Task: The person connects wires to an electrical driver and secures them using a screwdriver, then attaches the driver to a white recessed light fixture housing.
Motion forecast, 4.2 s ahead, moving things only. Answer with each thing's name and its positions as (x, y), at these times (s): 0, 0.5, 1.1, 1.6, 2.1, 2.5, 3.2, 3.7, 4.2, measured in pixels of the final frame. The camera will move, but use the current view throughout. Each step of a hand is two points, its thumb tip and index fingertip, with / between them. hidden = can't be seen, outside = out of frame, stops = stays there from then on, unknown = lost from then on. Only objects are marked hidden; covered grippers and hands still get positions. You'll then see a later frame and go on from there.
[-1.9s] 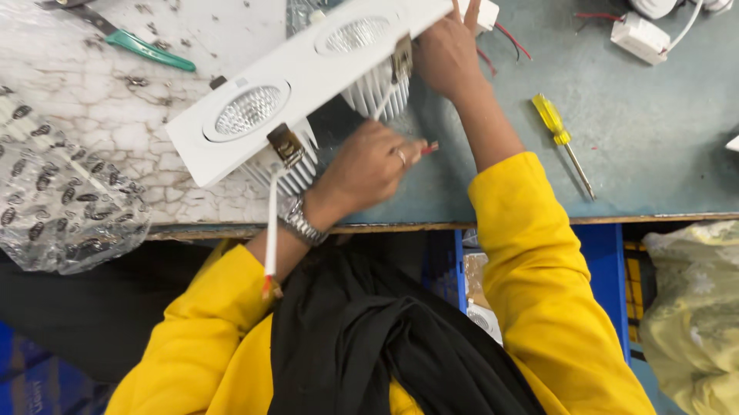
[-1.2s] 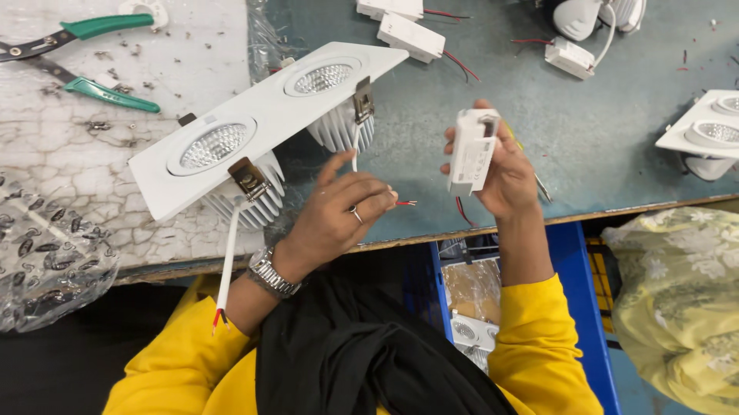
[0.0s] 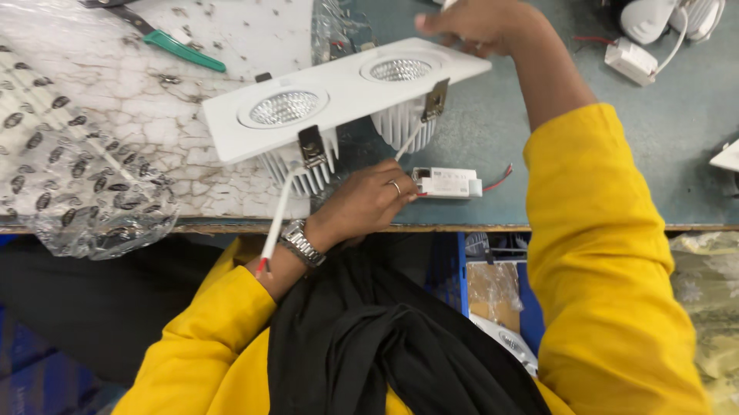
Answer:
white twin recessed light fixture: (346, 92) (344, 125) (335, 92) (338, 99) (312, 103) (321, 144) stops
left hand: (412, 200)/(411, 193) (408, 190)/(405, 183) (410, 180)/(405, 178) (410, 181)/(406, 178) (401, 170)/(399, 167) (393, 179)/(392, 174) (406, 199)/(407, 191) (409, 197)/(407, 189) (409, 193)/(405, 186)
right hand: (418, 26)/(429, 32) outside outside outside/(417, 10) outside/(409, 31) (419, 83)/(426, 61) (426, 199)/(429, 175) (420, 195)/(442, 157) (418, 194)/(439, 166)

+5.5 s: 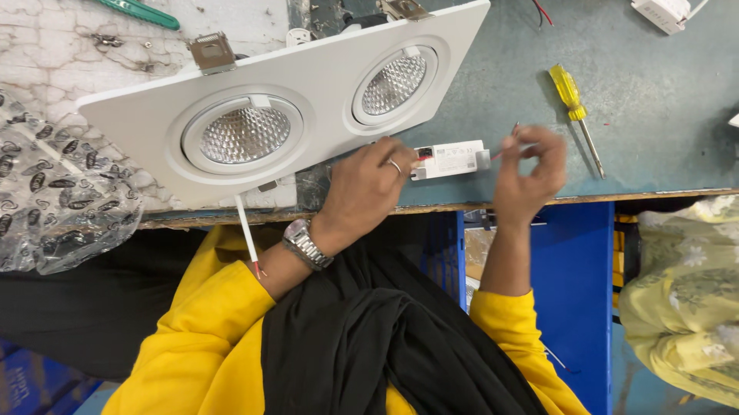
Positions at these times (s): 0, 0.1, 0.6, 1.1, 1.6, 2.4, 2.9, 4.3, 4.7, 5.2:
white LED driver box: (450, 159) (450, 159) (450, 159) (451, 160) (426, 148) stops
yellow-handled screwdriver: (576, 112) (576, 112) (569, 94) (499, 190) (527, 131) (523, 138) (533, 147) (427, 125) (414, 123) (396, 124)
left hand: (411, 166)/(409, 158) (409, 163)/(406, 158) (403, 160)/(398, 154) (406, 161)/(401, 153) (389, 156)/(384, 147) (382, 153)/(375, 149) (380, 152)/(375, 147) (382, 158)/(374, 151) stops
right hand: (507, 135)/(524, 131) (535, 117)/(562, 104) (555, 90)/(564, 64) (464, 191)/(480, 146) (515, 162)/(539, 125) (553, 158)/(644, 160) (555, 153)/(663, 144) (490, 142)/(610, 123) (485, 140)/(596, 124) (477, 148)/(576, 134)

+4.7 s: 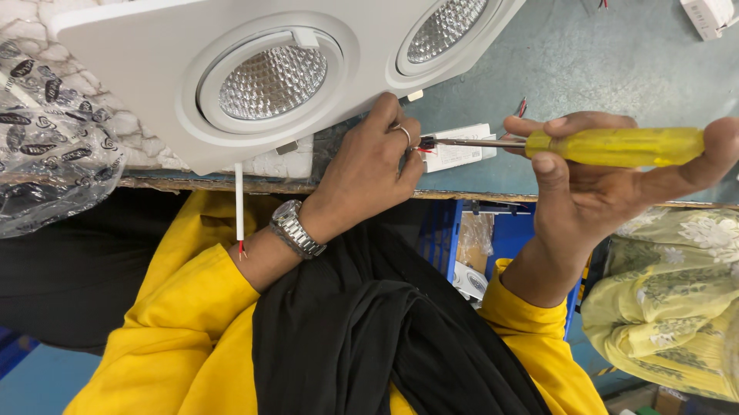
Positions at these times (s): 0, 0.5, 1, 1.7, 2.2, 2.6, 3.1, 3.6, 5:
yellow-handled screwdriver: (557, 145) (545, 156) (579, 125) (532, 116) (534, 118) (530, 119) (531, 121) (533, 131) (537, 131)
right hand: (541, 153)/(694, 159) (531, 162)/(676, 170) (616, 95)/(666, 62) (577, 73)/(607, 38) (585, 80)/(630, 50) (581, 82)/(626, 53) (581, 87)/(628, 57) (601, 101)/(634, 59) (601, 107)/(638, 60)

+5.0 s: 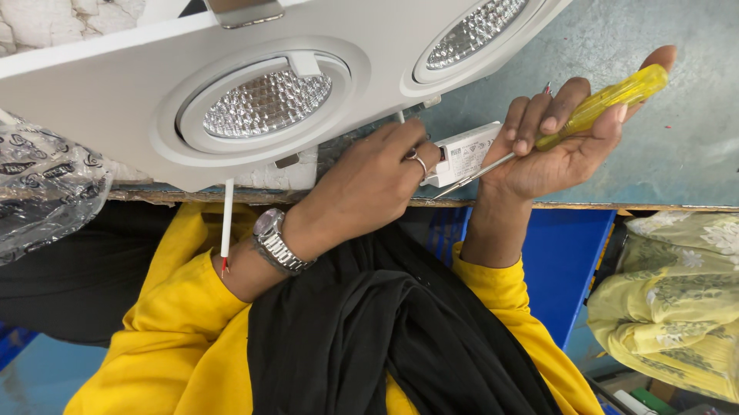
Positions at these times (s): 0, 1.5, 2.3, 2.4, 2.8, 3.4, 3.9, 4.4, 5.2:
white LED driver box: (469, 152) (465, 163) (465, 163) (465, 163) (465, 163) (465, 163) (465, 163) (457, 176) (458, 165)
yellow-handled screwdriver: (552, 137) (587, 220) (580, 204) (576, 199) (568, 200) (553, 214) (556, 214) (492, 169) (479, 172)
left hand: (416, 171)/(429, 157) (415, 166)/(411, 161) (419, 170)/(412, 164) (419, 171)/(412, 164) (419, 171)/(411, 164) (418, 172)/(415, 164) (420, 171)/(417, 165) (415, 179)/(417, 164) (428, 206)/(434, 184)
right hand: (624, 114)/(666, 62) (633, 237)/outside (572, 213)/(615, 183) (569, 209)/(589, 179) (558, 205)/(580, 176) (543, 213)/(579, 189) (551, 214)/(630, 196) (469, 176)/(486, 142) (442, 181)/(457, 134)

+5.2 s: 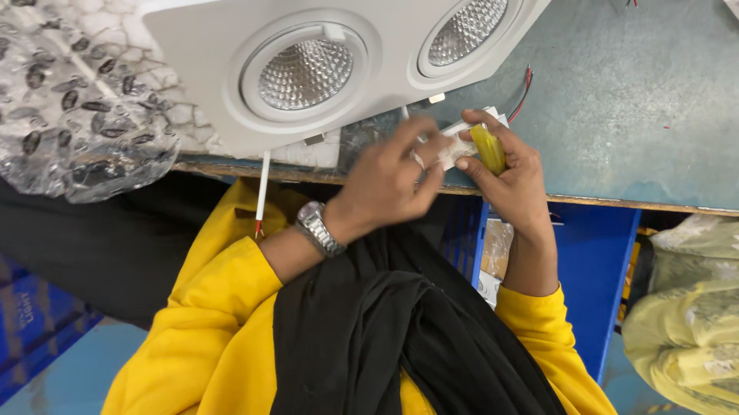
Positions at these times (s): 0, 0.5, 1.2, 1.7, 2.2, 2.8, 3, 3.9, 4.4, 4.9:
white twin recessed light fixture: (381, 52) (392, 37) outside outside stops
white LED driver box: (468, 136) (423, 36) stops
white LED driver box: hidden outside outside outside outside (451, 138) (439, 123) (423, 123) (432, 127) (432, 127)
yellow-handled screwdriver: (490, 152) (542, 66) outside outside outside (471, 117) (466, 93) (475, 141) (525, 152) (514, 143)
left hand: (442, 178)/(446, 157) (266, 225)/(269, 209) (399, 124)/(403, 106) (392, 121)/(393, 110) (387, 133)/(388, 121) (386, 137)/(386, 122) (386, 142)/(390, 117) (390, 137)/(386, 121) stops
right hand: (455, 161)/(469, 117) (501, 52)/(540, 13) outside outside outside (463, 164)/(445, 130) (451, 130)/(450, 100) (447, 153)/(455, 99) (489, 157)/(510, 115) (485, 159)/(509, 114)

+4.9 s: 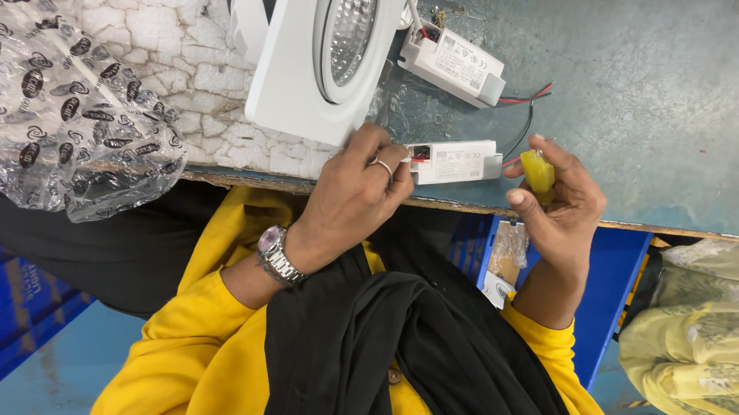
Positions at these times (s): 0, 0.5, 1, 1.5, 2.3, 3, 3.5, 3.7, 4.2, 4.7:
white LED driver box: (455, 163) (455, 163) (448, 168) (448, 167) (452, 166) (452, 166) (440, 159) (437, 159) (430, 160) (430, 160)
yellow-handled screwdriver: (538, 176) (490, 175) (487, 176) (488, 176) (572, 205) (612, 242) (503, 161) (500, 159) (500, 183) (463, 172)
left hand: (404, 168)/(401, 153) (406, 163)/(402, 148) (403, 165)/(403, 150) (402, 168)/(402, 150) (405, 173)/(399, 167) (402, 171)/(403, 160) (398, 172)/(396, 158) (398, 171)/(396, 159) (398, 174)/(397, 159) (396, 178)/(396, 169)
right hand: (507, 191)/(534, 145) (457, 187)/(484, 134) (446, 189)/(458, 145) (450, 186)/(460, 142) (579, 210)/(714, 202) (608, 225)/outside (531, 131)/(609, 100) (528, 128)/(607, 94) (452, 180)/(482, 142) (415, 171)/(451, 124)

